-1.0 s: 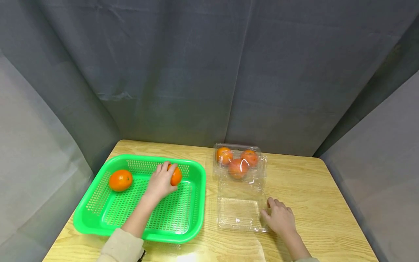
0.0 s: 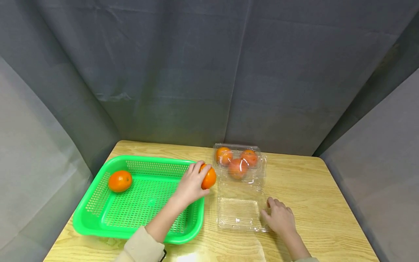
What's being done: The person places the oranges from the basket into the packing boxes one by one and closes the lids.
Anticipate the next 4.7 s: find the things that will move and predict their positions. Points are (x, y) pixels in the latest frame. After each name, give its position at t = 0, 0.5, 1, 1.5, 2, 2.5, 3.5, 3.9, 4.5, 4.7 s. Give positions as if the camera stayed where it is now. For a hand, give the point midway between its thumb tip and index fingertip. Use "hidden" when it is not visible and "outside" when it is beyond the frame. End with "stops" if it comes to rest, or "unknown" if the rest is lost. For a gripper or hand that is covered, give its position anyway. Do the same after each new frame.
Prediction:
orange: (206, 177) (222, 183) (239, 190) (247, 196) (250, 202) (252, 205) stops
left hand: (216, 177) (233, 183) (249, 190) (257, 196) (261, 202) stops

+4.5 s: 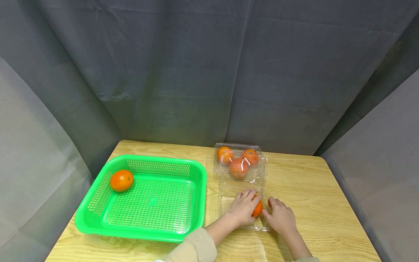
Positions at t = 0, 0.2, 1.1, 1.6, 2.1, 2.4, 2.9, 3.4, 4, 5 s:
left hand: (263, 205) (263, 202) (249, 187) (232, 180) (213, 172) (197, 169) (173, 170) (153, 170) (140, 174) (137, 177)

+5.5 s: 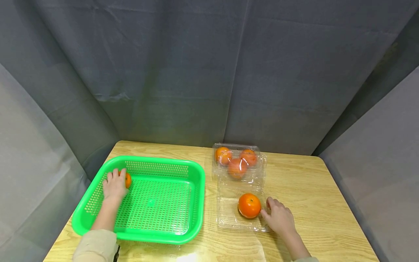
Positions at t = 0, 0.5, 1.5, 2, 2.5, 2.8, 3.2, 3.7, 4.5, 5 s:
orange: (120, 181) (122, 180) (139, 172) (151, 167) (166, 166) (177, 167) (191, 172) (208, 180) (229, 198) (234, 205)
left hand: (135, 178) (136, 177) (152, 170) (163, 165) (178, 164) (187, 167) (202, 172) (218, 179) (239, 198) (244, 205)

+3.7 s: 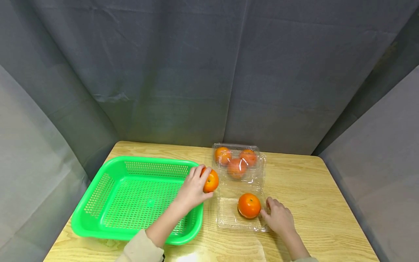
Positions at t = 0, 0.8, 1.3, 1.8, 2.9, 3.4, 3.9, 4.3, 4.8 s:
orange: (208, 180) (228, 198) (233, 206) (233, 209) (231, 211) (231, 211) (231, 212) (230, 216) (230, 216)
left hand: (218, 179) (239, 198) (244, 205) (243, 208) (243, 209) (243, 209) (243, 204) (238, 181) (226, 164)

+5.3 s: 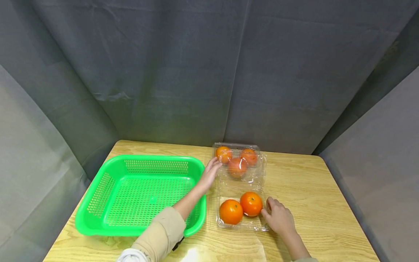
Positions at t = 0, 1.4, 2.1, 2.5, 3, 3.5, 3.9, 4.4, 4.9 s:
left hand: (225, 159) (231, 162) (233, 169) (233, 173) (234, 176) (233, 178) (233, 182) (236, 190) (239, 200)
right hand: (270, 207) (270, 207) (269, 206) (268, 206) (268, 203) (285, 180) (275, 183) (274, 192) (273, 202)

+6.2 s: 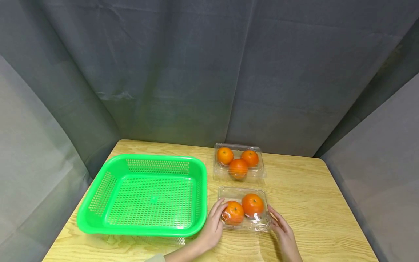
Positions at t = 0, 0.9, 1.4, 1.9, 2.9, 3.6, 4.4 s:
left hand: (230, 209) (228, 221) (227, 221) (227, 222) (228, 210) (240, 213) (239, 206)
right hand: (275, 213) (273, 224) (273, 225) (273, 225) (274, 215) (264, 216) (263, 210)

